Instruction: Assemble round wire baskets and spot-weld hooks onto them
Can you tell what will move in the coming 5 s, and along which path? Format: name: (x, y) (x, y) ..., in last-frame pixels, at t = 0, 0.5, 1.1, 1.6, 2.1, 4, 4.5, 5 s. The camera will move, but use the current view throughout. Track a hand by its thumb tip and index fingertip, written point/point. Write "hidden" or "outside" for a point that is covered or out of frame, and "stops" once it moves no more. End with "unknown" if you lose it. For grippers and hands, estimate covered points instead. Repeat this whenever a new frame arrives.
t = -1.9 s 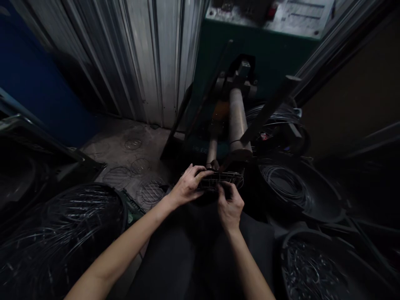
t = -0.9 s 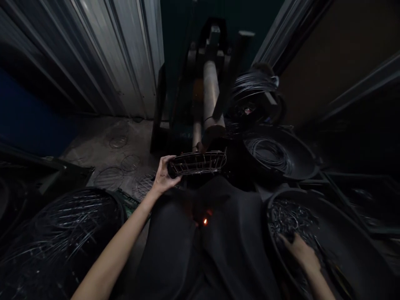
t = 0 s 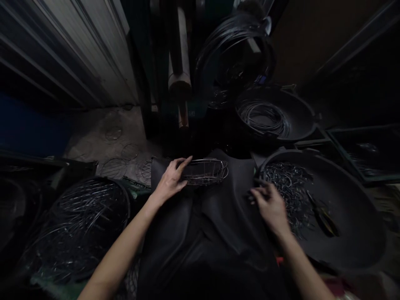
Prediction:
round wire basket: (202, 172) (201, 167) (194, 156) (191, 142) (189, 134) (199, 171) (199, 157) (194, 153)
small wire hook: hidden (225, 174) (196, 150) (190, 140) (189, 132) hidden hidden hidden
left hand: (185, 179)/(192, 156) (186, 176)/(191, 155) (179, 168)/(185, 149) (177, 155)/(180, 137) (178, 148)/(179, 129) (185, 181)/(188, 159) (182, 169)/(182, 145) (182, 164)/(185, 144)
right hand: (255, 188)/(258, 183) (226, 180)/(226, 176) (194, 155)/(197, 157) (189, 146)/(191, 147) (188, 138)/(190, 139) (317, 216)/(309, 223) unknown

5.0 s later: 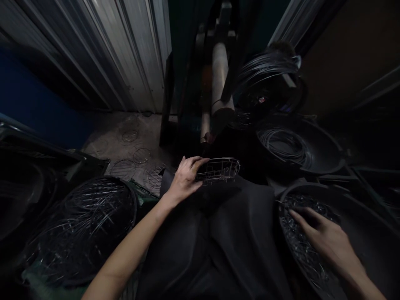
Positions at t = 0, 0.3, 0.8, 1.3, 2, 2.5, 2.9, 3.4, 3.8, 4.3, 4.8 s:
round wire basket: (216, 170) (217, 169) (214, 162) (213, 155) (212, 150) (204, 152) (214, 183) (220, 190) (222, 183) (221, 186) (219, 179)
small wire hook: (281, 203) (228, 170) (215, 160) (213, 153) (212, 149) hidden hidden hidden hidden hidden hidden
left hand: (201, 179)/(208, 160) (200, 178)/(212, 161) (199, 173)/(206, 155) (197, 166)/(204, 148) (200, 159)/(204, 143) (189, 164)/(182, 146) (196, 192)/(199, 169) (202, 197)/(213, 176) (208, 194)/(213, 171) (208, 193)/(215, 174) (207, 188)/(215, 170)
right hand: (282, 205)/(281, 206) (228, 175)/(230, 179) (215, 168)/(216, 168) (214, 162)/(213, 161) (211, 157)/(211, 156) (296, 231)/(300, 236) (307, 244)/(311, 250) (276, 243)/(268, 235) (261, 218)/(261, 218) (259, 212)/(255, 213) (224, 184)/(228, 187)

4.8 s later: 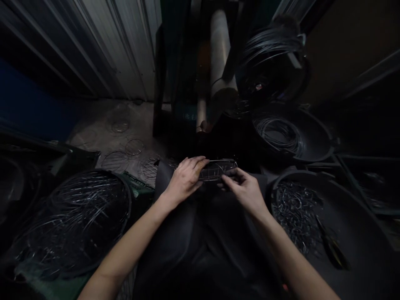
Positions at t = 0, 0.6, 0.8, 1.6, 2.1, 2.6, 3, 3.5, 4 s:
round wire basket: (214, 171) (213, 158) (212, 154) (210, 145) (209, 142) (209, 141) (206, 140) (200, 143) (209, 167)
small wire hook: (221, 171) (211, 155) (208, 155) (209, 144) (208, 142) (209, 140) (207, 140) hidden hidden
left hand: (202, 180)/(210, 162) (198, 170)/(204, 151) (197, 166)/(202, 147) (197, 158)/(198, 144) (198, 155)/(197, 141) (198, 154)/(197, 140) (197, 154)/(196, 139) (187, 158)/(175, 131) (188, 178)/(190, 162)
right hand: (220, 176)/(223, 178) (212, 163)/(212, 163) (210, 159)/(211, 159) (209, 151)/(210, 152) (207, 149)/(209, 150) (207, 148)/(209, 149) (207, 148)/(207, 148) (250, 167)/(254, 161) (277, 221)/(282, 228)

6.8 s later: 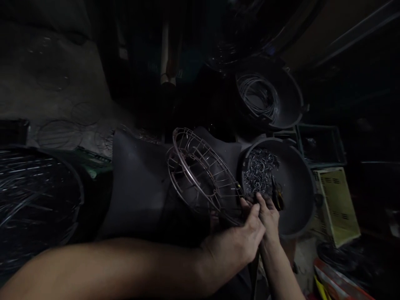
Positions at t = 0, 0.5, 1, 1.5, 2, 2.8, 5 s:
round wire basket: (205, 177) (196, 150) (190, 142) (183, 136) (175, 115) (170, 97) (178, 167)
small wire hook: hidden (228, 163) (199, 137) (186, 132) (177, 112) (170, 94) hidden
left hand: (245, 221)/(262, 208) (170, 160)/(180, 128) (169, 156)/(180, 129) (165, 152)/(172, 124) (158, 134)/(163, 102) (153, 119)/(156, 87) (157, 179)/(152, 141)
right hand: (254, 192)/(259, 196) (231, 171)/(230, 172) (197, 145)/(198, 150) (185, 140)/(187, 147) (176, 121)/(178, 123) (172, 106)/(173, 106) unknown

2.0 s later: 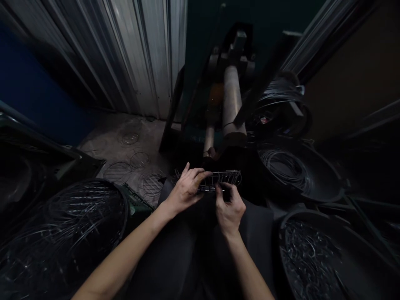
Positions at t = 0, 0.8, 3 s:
round wire basket: (217, 181) (215, 169) (216, 221)
small wire hook: (218, 179) (215, 168) hidden
left hand: (204, 191)/(211, 174) (201, 180)/(208, 164) (197, 227)/(200, 196)
right hand: (218, 185)/(218, 185) (216, 175)/(216, 175) unknown

